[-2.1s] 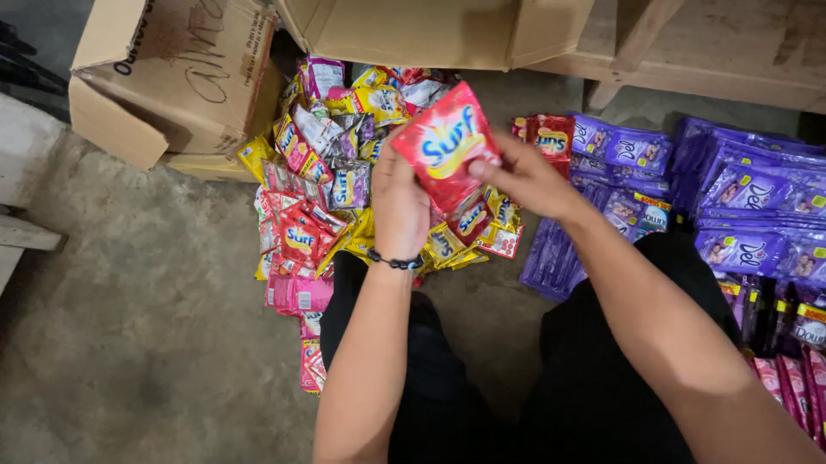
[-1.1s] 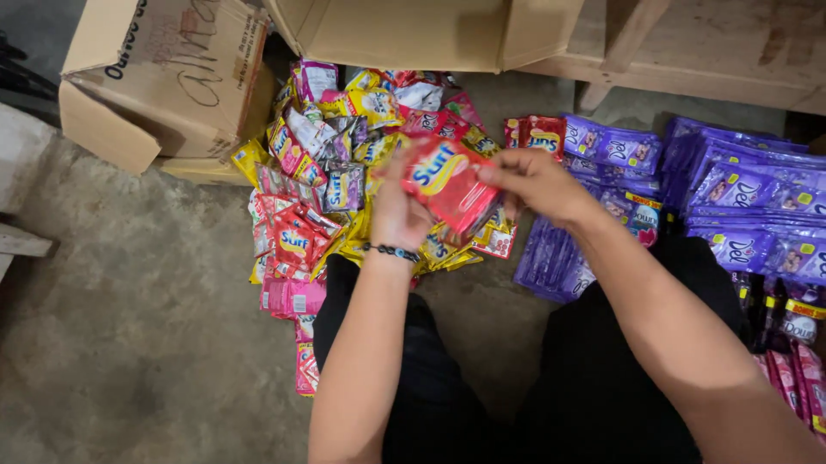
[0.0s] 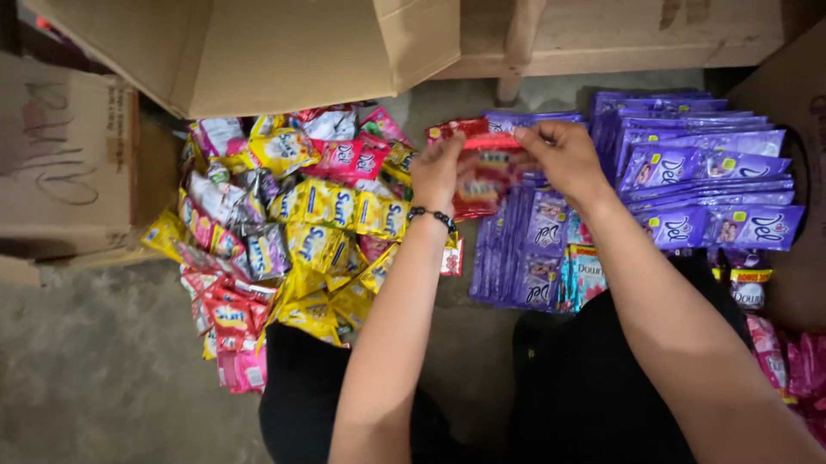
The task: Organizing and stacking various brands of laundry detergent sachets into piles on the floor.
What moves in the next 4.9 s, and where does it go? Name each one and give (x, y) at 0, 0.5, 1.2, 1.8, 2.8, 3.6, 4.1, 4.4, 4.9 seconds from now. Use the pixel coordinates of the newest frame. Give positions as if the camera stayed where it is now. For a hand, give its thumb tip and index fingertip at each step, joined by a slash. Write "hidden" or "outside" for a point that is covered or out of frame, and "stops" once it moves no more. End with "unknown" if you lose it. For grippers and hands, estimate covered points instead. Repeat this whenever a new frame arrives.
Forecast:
red Surf sachet strip: (488, 165) (479, 186) (502, 174) (478, 261) (463, 236) (474, 214) (471, 243) (457, 255) (443, 271)
left hand: (458, 135)/(460, 141) (467, 224)/(463, 229) (512, 194)/(513, 189) (465, 266)/(462, 257) (466, 270)/(463, 256) (469, 268)/(454, 250) (456, 282)/(454, 277) (453, 291)/(453, 288) (448, 302)/(446, 301)
right hand: (519, 132)/(515, 144) (501, 231)/(510, 234) (536, 162)/(507, 181) (508, 256)/(497, 260) (487, 265)/(502, 245) (472, 263)/(474, 239) (463, 274)/(456, 261) (454, 290)/(445, 287) (465, 314)/(457, 305)

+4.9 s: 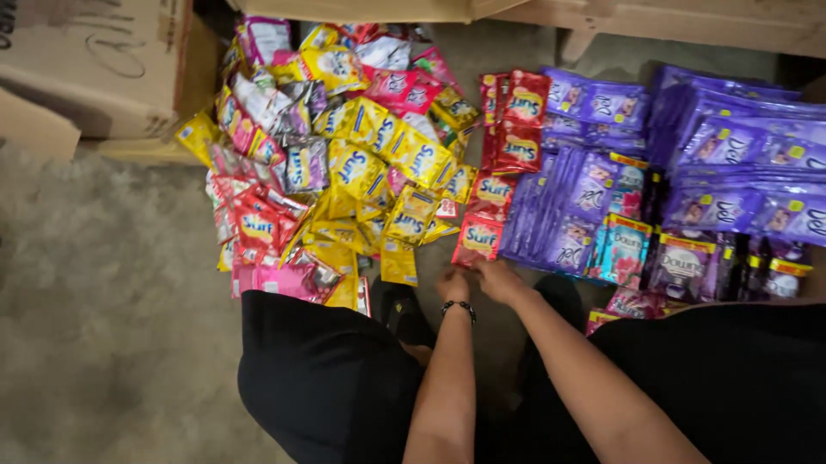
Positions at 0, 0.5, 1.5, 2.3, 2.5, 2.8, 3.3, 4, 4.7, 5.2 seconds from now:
red Surf sachet strip: (484, 219) (462, 242) (462, 242) (462, 242) (462, 242) (462, 242) (462, 242) (462, 242) hidden hidden
red Surf sachet strip: (262, 224) (262, 224) (262, 224) (344, 256) (338, 263) (354, 241) (381, 190) (335, 253) (469, 231) (490, 235)
left hand: (460, 266)/(458, 264) (412, 275)/(412, 279) (345, 292)/(343, 295) (344, 269)/(352, 270) (371, 272)/(378, 275) (339, 289)/(368, 284) (433, 261)/(348, 251) (308, 268)/(279, 245) (467, 276)/(448, 257) (473, 276)/(472, 273)
right hand: (481, 276)/(474, 267) (453, 284)/(451, 270) (414, 276)/(409, 266) (372, 276)/(374, 225) (375, 256)/(363, 238) (371, 241)/(366, 227) (387, 204)/(374, 197) (393, 247)/(383, 275) (474, 230)/(482, 206) (505, 233)/(527, 221)

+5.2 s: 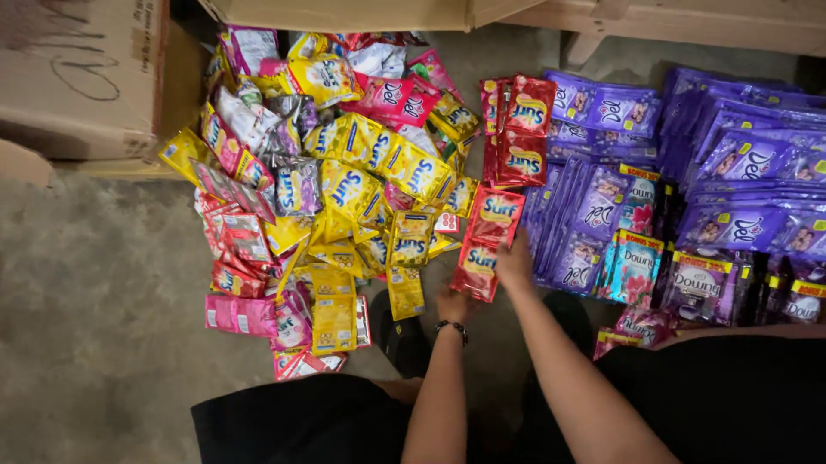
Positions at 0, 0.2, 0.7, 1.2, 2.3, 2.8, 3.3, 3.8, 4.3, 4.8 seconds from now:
short red Surf sachet strip: (363, 321) (363, 321) (363, 321) (351, 333) (416, 293) (439, 299) (492, 253) (484, 257) (486, 271) (486, 271)
long red Surf sachet strip: (314, 365) (314, 365) (314, 365) (314, 365) (314, 365) (314, 365) (314, 365) (314, 365) (311, 409) (314, 376)
left hand: (470, 284)/(469, 280) (477, 286)/(479, 278) (380, 300)/(376, 302) (362, 323)/(361, 322) (389, 289)/(388, 274) (430, 286)/(428, 274) (474, 293)/(461, 280) (461, 297)/(446, 284) (329, 392)/(335, 402) (356, 329)/(355, 333)
right hand: (501, 241)/(523, 228) (484, 249)/(497, 224) (419, 270)/(418, 263) (385, 318)/(379, 313) (432, 271)/(417, 253) (449, 280)/(436, 255) (511, 255)/(513, 240) (474, 274)/(472, 258) (381, 354)/(375, 350) (389, 332)/(380, 319)

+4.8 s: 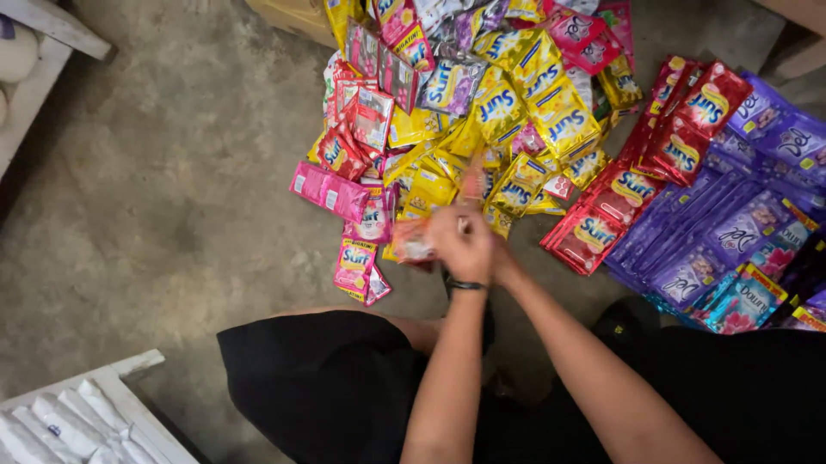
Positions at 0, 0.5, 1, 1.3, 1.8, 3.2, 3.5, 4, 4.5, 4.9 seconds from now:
long red Surf sachet strip: (432, 232) (612, 113) (821, 28) (807, 73) outside outside outside outside (649, 9) (661, 72)
left hand: (473, 212)/(470, 216) (555, 188)/(519, 123) (600, 13)/outside (614, 26)/(611, 17) (676, 40)/(701, 34) (697, 55)/(731, 4) outside (723, 34)/outside outside outside
right hand: (471, 239)/(466, 224) (536, 153)/(535, 134) (643, 157)/outside (759, 109)/(791, 16) outside outside (808, 45)/outside (755, 33)/(729, 39) (650, 155)/(648, 138) (671, 109)/(651, 94)

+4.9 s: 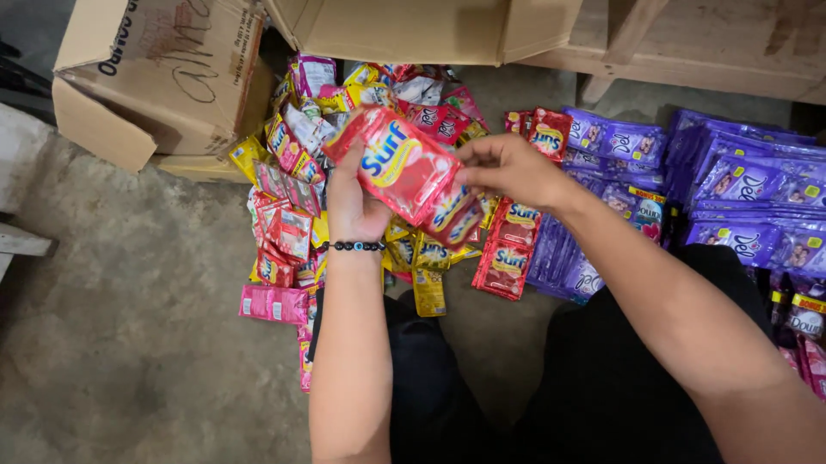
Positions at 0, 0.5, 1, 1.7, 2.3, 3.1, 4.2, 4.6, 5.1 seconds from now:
long red Surf sachet strip: (407, 171) (448, 176) (470, 235) (509, 272) (519, 248) (500, 255) stops
small pink Surf sachet: (306, 363) (306, 363) (306, 363) (306, 363) (306, 363) (306, 363) (318, 385) (313, 385) (291, 342)
left hand: (359, 138)/(366, 117) (423, 153)/(440, 139) (447, 201)/(485, 220) (495, 277)/(486, 260) (506, 273)/(499, 248) (375, 351)/(369, 351) (346, 395)/(342, 419) (325, 405)/(335, 405) (320, 335)/(317, 340)
right hand: (460, 181)/(447, 174) (472, 181)/(455, 139) (491, 231)/(494, 222) (517, 275)/(519, 263) (524, 274)/(530, 253) (420, 312)/(415, 307) (416, 321)/(413, 316) (414, 316)/(412, 311) (415, 313)/(411, 308)

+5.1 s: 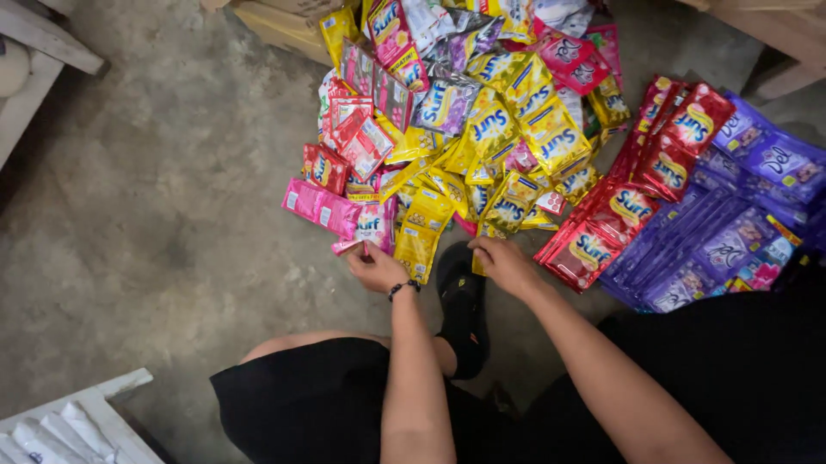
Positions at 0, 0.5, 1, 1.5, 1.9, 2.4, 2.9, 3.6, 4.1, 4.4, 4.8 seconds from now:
small pink Surf sachet: (348, 246) (364, 266) (364, 266) (364, 266) hidden hidden hidden hidden hidden hidden hidden
yellow Surf sachet strip: (503, 210) (501, 206) (534, 182) (498, 17) stops
long pink Surf sachet strip: (377, 84) (377, 84) (377, 84) (377, 84) (354, 72) (445, 34) (663, 72) (676, 80) (599, 134) (622, 77) (728, 101)
left hand: (367, 242)/(362, 246) (483, 241)/(474, 239) (521, 213)/(523, 205) (406, 102)/(388, 70) (403, 106)/(392, 98) outside (672, 24)/outside (623, 103)/(629, 95) (621, 75)/(635, 74) (625, 49)/(652, 29) (653, 135)/(676, 72)
right hand: (476, 251)/(472, 245) (502, 240)/(501, 227) (549, 156)/(539, 150) (519, 99)/(529, 81) (487, 184)/(483, 175) (565, 85)/(566, 45) (759, 48)/(754, 28) outside (777, 80)/(752, 63) (719, 98)/(694, 94) outside

